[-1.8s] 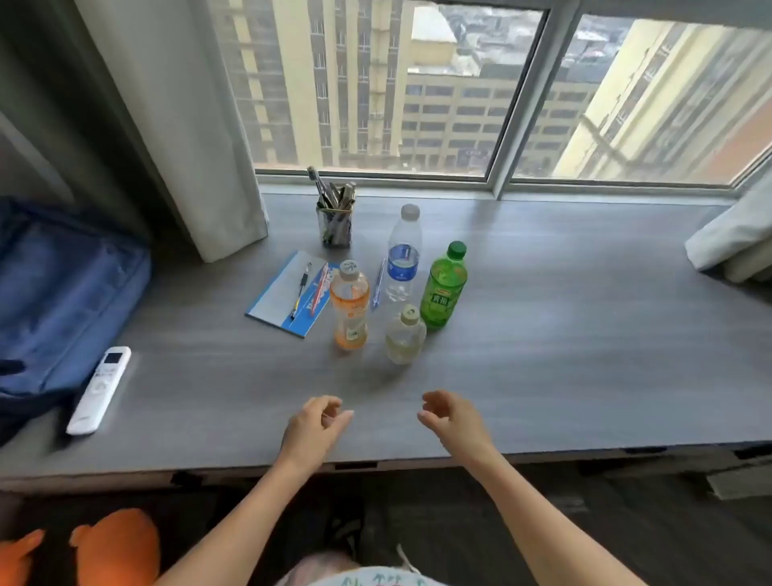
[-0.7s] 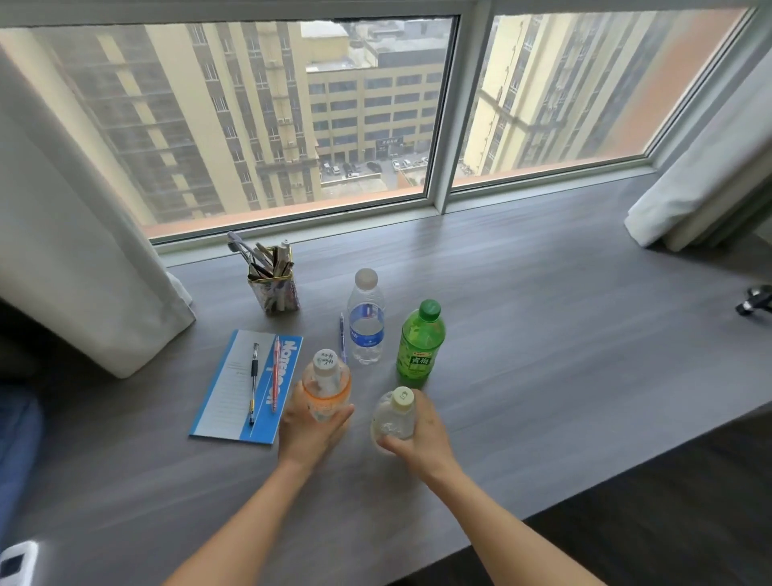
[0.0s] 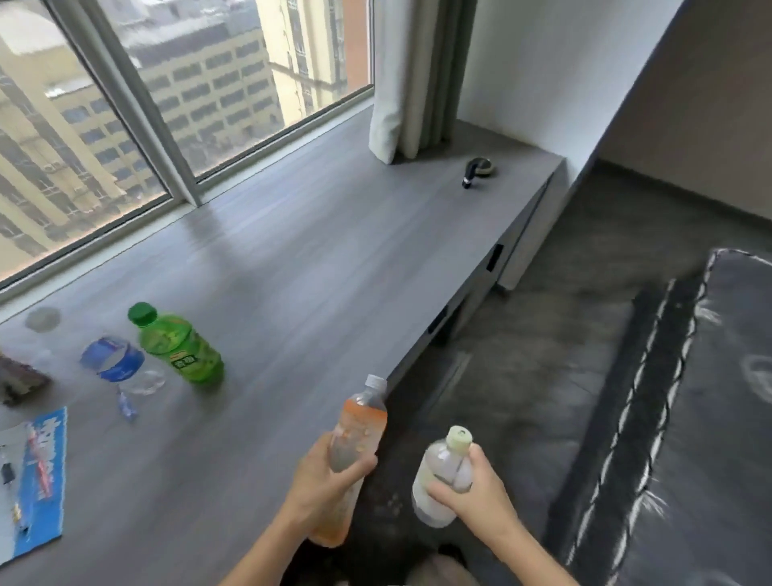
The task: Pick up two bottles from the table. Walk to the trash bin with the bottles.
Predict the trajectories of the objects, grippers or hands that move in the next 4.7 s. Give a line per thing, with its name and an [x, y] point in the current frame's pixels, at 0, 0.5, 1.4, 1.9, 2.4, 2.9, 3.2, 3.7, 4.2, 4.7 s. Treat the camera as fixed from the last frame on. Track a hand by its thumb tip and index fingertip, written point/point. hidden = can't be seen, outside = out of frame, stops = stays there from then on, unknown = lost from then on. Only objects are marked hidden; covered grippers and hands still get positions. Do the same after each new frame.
orange-label bottle with white cap: [350, 462] [505, 442] [555, 276] [617, 233] [619, 211] [676, 151] [713, 127] [724, 114] outside outside
small clear bottle with pale yellow cap: [442, 478] [628, 542] [668, 339] [726, 306] [744, 220] outside outside outside outside outside
left hand: [376, 459]/[357, 447] [515, 459]/[486, 443] [567, 286]/[541, 285] [613, 237]/[601, 235] [622, 222]/[598, 218] [676, 164]/[659, 163] [713, 140]/[697, 139] [726, 124]/[704, 129] outside outside
right hand: [427, 486]/[445, 448] [605, 544]/[629, 522] [646, 342]/[668, 345] [706, 306]/[723, 315] [725, 223]/[737, 231] [753, 194]/[763, 194] [761, 187]/outside outside outside outside

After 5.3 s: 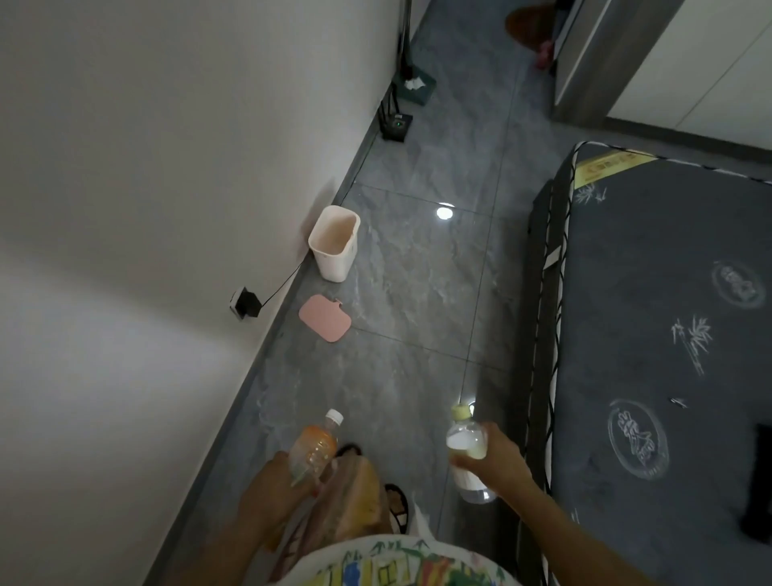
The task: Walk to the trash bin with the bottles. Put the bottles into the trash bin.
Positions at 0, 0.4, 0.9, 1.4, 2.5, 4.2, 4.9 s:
orange-label bottle with white cap: [303, 469] [317, 332] [376, 202] [386, 170] [334, 181] [325, 233] [328, 245]
small clear bottle with pale yellow cap: [469, 454] [464, 323] [495, 254] [482, 166] [369, 158] hidden [327, 255]
left hand: [325, 474]/[307, 471] [329, 337]/[316, 338] [386, 207]/[368, 209] [397, 172]/[385, 179] [338, 172]/[327, 191] [328, 224]/[318, 238] [329, 238]/[323, 256]
right hand: [448, 460]/[472, 432] [445, 316]/[467, 304] [477, 241]/[495, 236] [473, 155]/[479, 152] [369, 152]/[356, 151] [327, 227]/[325, 231] [327, 212]/[322, 212]

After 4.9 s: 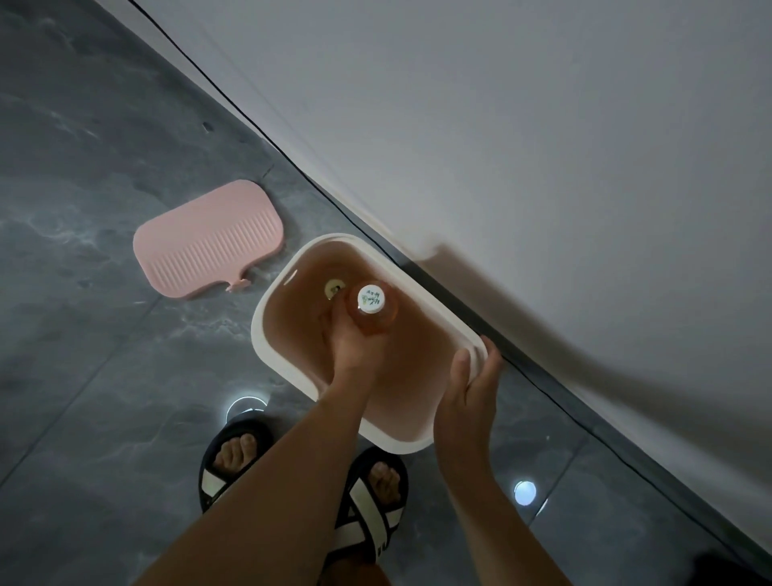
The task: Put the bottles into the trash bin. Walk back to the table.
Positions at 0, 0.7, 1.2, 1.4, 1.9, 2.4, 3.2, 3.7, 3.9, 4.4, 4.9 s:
orange-label bottle with white cap: [372, 312] [363, 344] [363, 344] [363, 344] hidden hidden hidden hidden hidden hidden hidden
left hand: [394, 323]/[346, 286] [328, 444]/[323, 402] unknown
right hand: [464, 352]/[479, 332] [479, 437]/[507, 401] unknown

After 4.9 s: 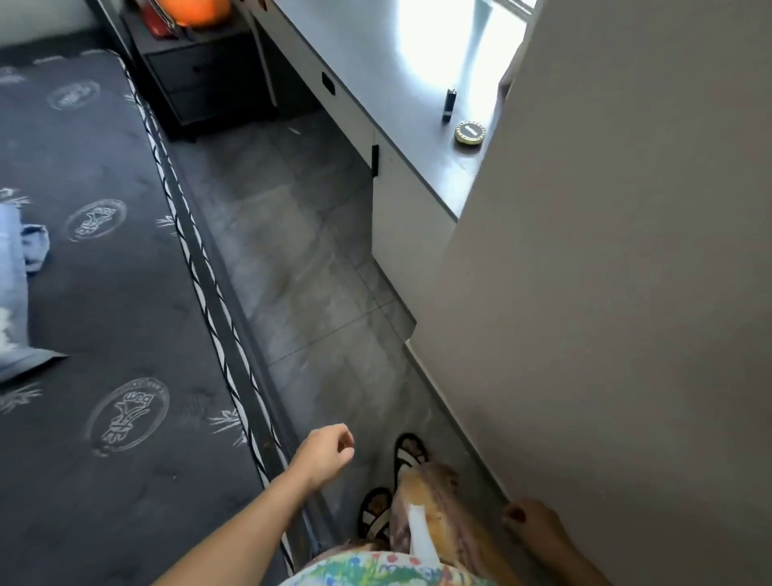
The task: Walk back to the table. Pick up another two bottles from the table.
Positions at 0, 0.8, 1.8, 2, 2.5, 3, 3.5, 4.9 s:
left hand: [349, 449]/[352, 449] [271, 319]/[274, 306] [215, 114]/[213, 106] [198, 104]/[195, 91] [170, 63]/[168, 50] outside outside outside
right hand: [502, 524]/[507, 528] [368, 236]/[369, 242] [306, 124]/[305, 125] [285, 86]/[284, 86] [255, 33]/[248, 29] [264, 10]/[264, 16] outside outside

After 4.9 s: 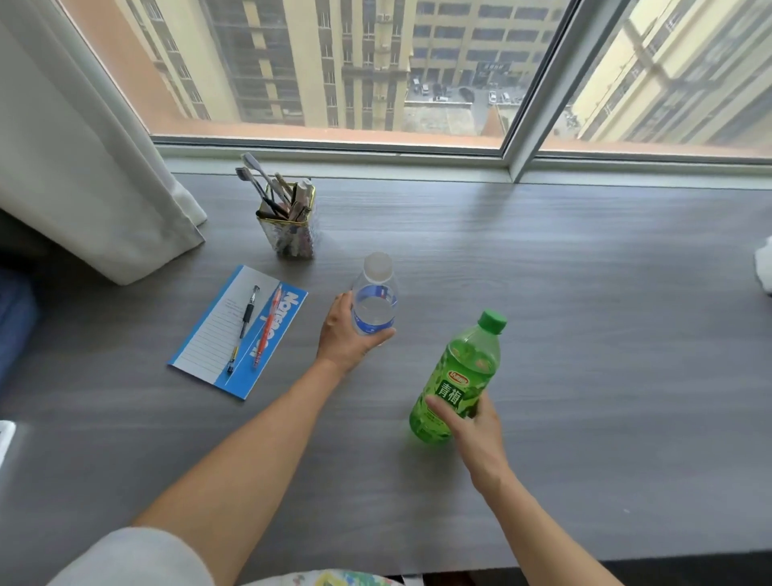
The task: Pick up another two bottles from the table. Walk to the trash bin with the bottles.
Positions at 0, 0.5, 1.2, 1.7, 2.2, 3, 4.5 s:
clear water bottle with blue label: [374, 302] [400, 400] outside outside outside outside outside
green drink bottle: [456, 379] [505, 447] outside outside outside outside outside
left hand: [394, 330]/[361, 300] [412, 427]/[393, 404] outside outside outside outside outside
right hand: [425, 401]/[443, 381] [474, 456]/[489, 440] outside outside outside outside outside

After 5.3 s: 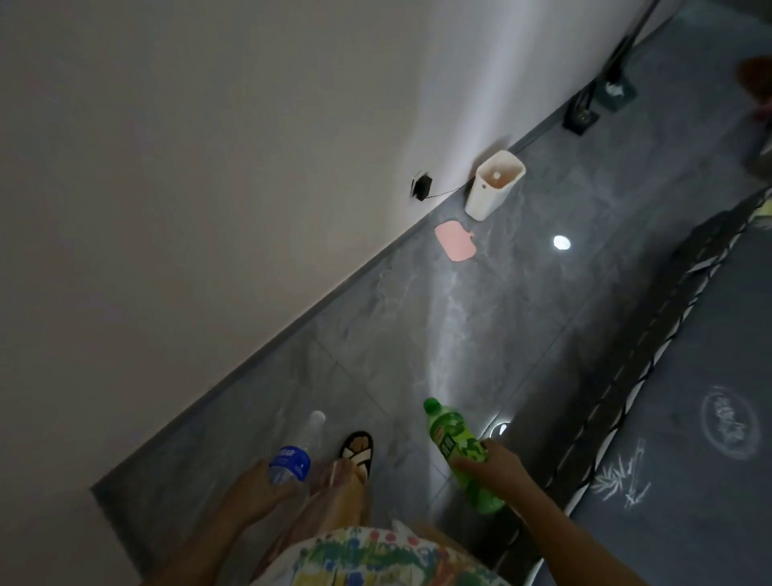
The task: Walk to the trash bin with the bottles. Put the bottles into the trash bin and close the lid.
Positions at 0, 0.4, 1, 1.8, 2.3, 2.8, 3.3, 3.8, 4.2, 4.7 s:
clear water bottle with blue label: [291, 465] [407, 321] [465, 240] [545, 123] [557, 120] [527, 145] [512, 168] [507, 170] [505, 173] [505, 176]
green drink bottle: [463, 455] [530, 440] [585, 287] [631, 158] [630, 113] [553, 134] [515, 163] [503, 156] stops
left hand: [303, 484]/[285, 483] [405, 340]/[395, 336] [471, 247]/[456, 246] [551, 126]/[536, 131] [569, 117]/[553, 128] [533, 139]/[526, 154] [510, 167]/[513, 168] [504, 169]/[508, 170] [496, 169]/[500, 168] [503, 171]/[496, 182]
right hand: [450, 463]/[473, 459] [511, 441]/[531, 456] [574, 288]/[585, 302] [620, 162]/[630, 176] [623, 116]/[632, 127] [548, 131]/[551, 144] [511, 160]/[518, 167] [517, 159]/[518, 164] [515, 163]/[513, 164] [514, 163]/[511, 157]

